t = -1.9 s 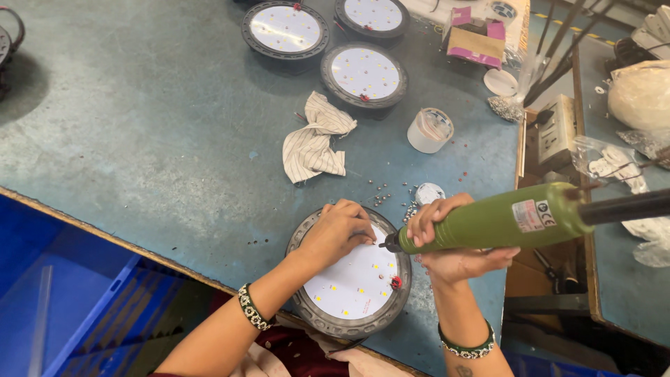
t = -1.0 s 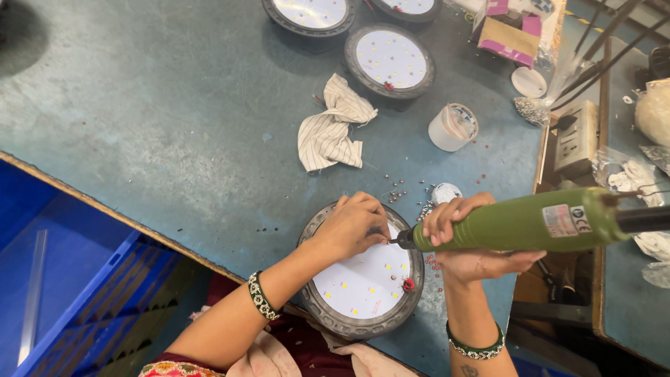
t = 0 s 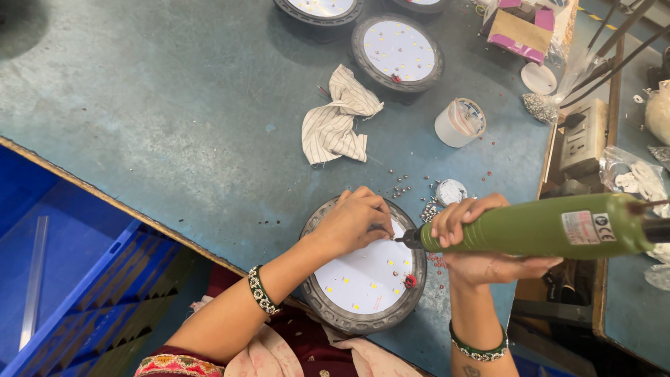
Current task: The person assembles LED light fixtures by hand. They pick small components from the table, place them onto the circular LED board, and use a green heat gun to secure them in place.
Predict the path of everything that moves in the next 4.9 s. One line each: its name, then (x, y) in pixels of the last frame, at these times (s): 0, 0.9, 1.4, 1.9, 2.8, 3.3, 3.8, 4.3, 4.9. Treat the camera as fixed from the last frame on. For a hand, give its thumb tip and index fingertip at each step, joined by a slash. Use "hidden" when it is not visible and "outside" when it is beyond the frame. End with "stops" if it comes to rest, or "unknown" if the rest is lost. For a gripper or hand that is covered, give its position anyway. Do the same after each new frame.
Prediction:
green electric screwdriver: (526, 228) (514, 224) (568, 253) (576, 264) (539, 257) (535, 251) (538, 247) (533, 229) (538, 228)
left hand: (385, 241)/(388, 235) (388, 243)/(390, 235) (399, 270)/(399, 256) (388, 239)/(392, 237) stops
right hand: (563, 270)/(470, 233) (549, 268)/(459, 222) (603, 307)/(505, 245) (601, 318)/(510, 247) (566, 305)/(480, 247) (566, 297)/(474, 241) (569, 291)/(475, 238) (570, 273)/(472, 226) (574, 273)/(474, 230)

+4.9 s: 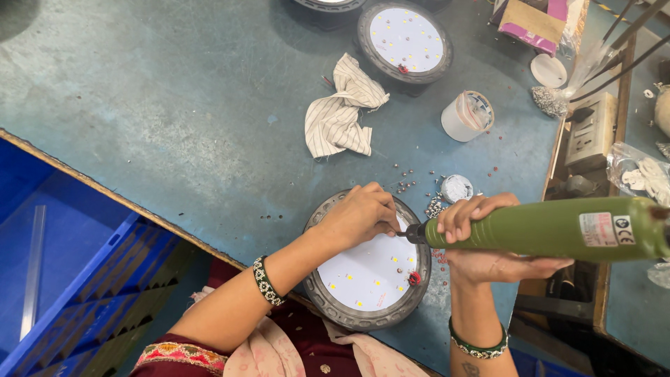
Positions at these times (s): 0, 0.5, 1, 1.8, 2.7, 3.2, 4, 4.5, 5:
green electric screwdriver: (544, 229) (540, 233) (557, 251) (549, 264) (523, 254) (522, 253) (511, 249) (507, 252) (512, 243)
left hand: (391, 236)/(396, 232) (391, 238)/(396, 232) (396, 240)/(395, 234) (366, 260)/(370, 256) (366, 261)/(370, 251) stops
right hand: (579, 276)/(478, 229) (576, 279)/(478, 229) (592, 302)/(491, 242) (595, 317)/(484, 261) (568, 302)/(464, 254) (567, 302)/(462, 252) (549, 301)/(449, 245) (536, 300)/(448, 237) (549, 292)/(450, 243)

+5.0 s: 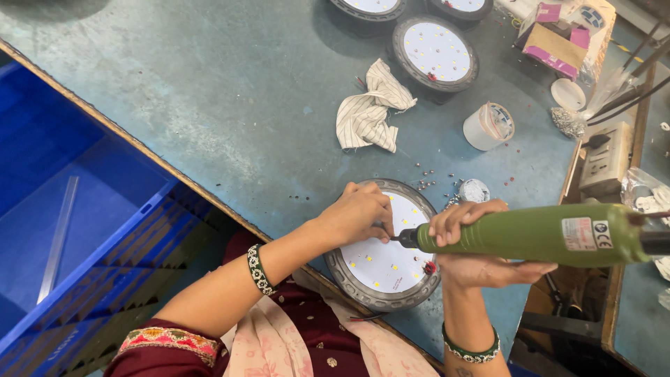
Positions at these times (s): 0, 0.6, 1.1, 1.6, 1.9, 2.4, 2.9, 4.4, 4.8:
green electric screwdriver: (526, 235) (571, 292) (534, 277) (549, 281) (556, 291) (567, 300) (546, 297) (496, 249) (481, 252)
left hand: (384, 246)/(389, 237) (361, 257)/(365, 252) (363, 254)/(363, 252) (365, 255)/(366, 247) (365, 254)/(363, 251) (363, 258)/(360, 256) (359, 259)/(361, 245) (357, 258)/(358, 252) (355, 257)/(358, 250)
right hand: (558, 280)/(467, 233) (620, 362)/(520, 284) (524, 300)/(503, 267) (582, 338)/(497, 279) (590, 346)/(498, 278) (590, 353)/(504, 284) (576, 349)/(477, 279) (537, 295)/(436, 242) (527, 297)/(429, 247)

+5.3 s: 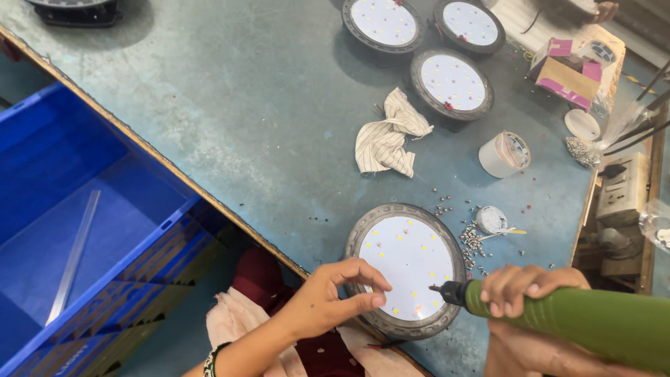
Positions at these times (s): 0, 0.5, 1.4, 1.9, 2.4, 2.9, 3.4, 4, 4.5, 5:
green electric screwdriver: (581, 317) (591, 325) (608, 344) (602, 338) (602, 340) (611, 341) (551, 329) (594, 340) (596, 345) (600, 359)
left hand: (378, 300)/(381, 291) (382, 297)/(384, 294) (315, 259)/(317, 268) (314, 260)/(318, 269) (314, 259)/(317, 270) (314, 255)/(317, 265) (343, 237)/(337, 259) (362, 273)/(356, 266) (377, 283)/(373, 279) (374, 285)/(376, 280)
right hand: outside/(535, 307) outside/(540, 313) outside/(545, 323) outside/(543, 319) outside/(542, 323) (634, 375)/(554, 311) (560, 306)/(538, 318) (615, 358)/(577, 327) (631, 357)/(584, 327) outside/(578, 349)

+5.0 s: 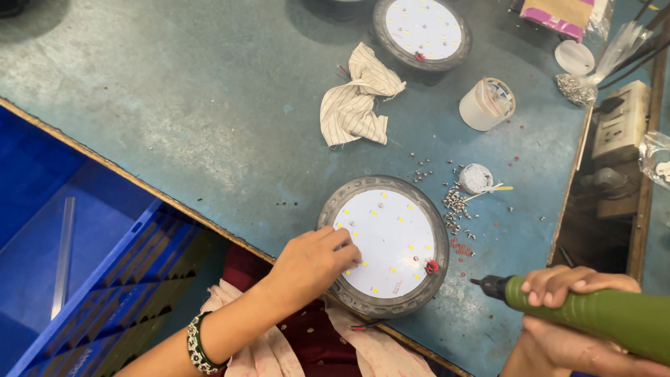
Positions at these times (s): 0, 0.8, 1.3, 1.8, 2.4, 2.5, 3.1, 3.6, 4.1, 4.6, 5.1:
green electric screwdriver: (597, 313) (625, 317) (633, 327) (625, 323) (627, 328) (627, 342) (568, 329) (562, 326) (561, 307) (555, 310) (552, 311)
left hand: (351, 266)/(353, 262) (391, 194)/(393, 180) (421, 168)/(423, 168) (411, 243)/(409, 235) (389, 280)/(391, 272) (389, 281)/(392, 274) (389, 287)/(389, 281) (389, 285)/(388, 278) stops
right hand: outside/(573, 304) outside/(578, 306) outside/(589, 312) outside/(577, 305) outside/(601, 313) (664, 373)/(599, 324) (568, 326)/(517, 305) (569, 355)/(516, 305) (587, 350)/(506, 289) (568, 329)/(508, 292) (559, 321)/(503, 294)

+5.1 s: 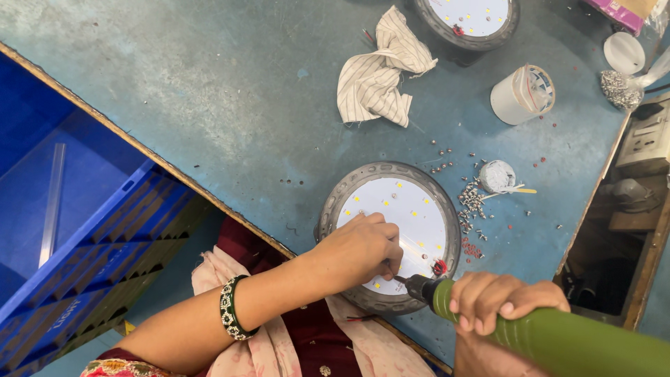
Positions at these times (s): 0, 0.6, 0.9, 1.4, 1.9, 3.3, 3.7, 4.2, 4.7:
green electric screwdriver: (565, 339) (558, 339) (555, 339) (641, 360) (634, 347) (644, 333) (640, 332) (634, 322) (632, 324)
left hand: (387, 276)/(388, 273) (363, 318)/(396, 267) (364, 315)/(395, 267) (374, 251)/(381, 204) (431, 167)/(440, 156) (426, 216)/(428, 212) (422, 214)/(426, 205) (383, 228)/(391, 221) (396, 235)/(396, 229)
right hand: (572, 351)/(511, 310) (564, 350)/(509, 311) (560, 360)/(501, 306) (547, 353)/(615, 331) (642, 376)/(576, 307) outside/(582, 301) outside/(581, 303) outside/(577, 297) outside/(577, 300)

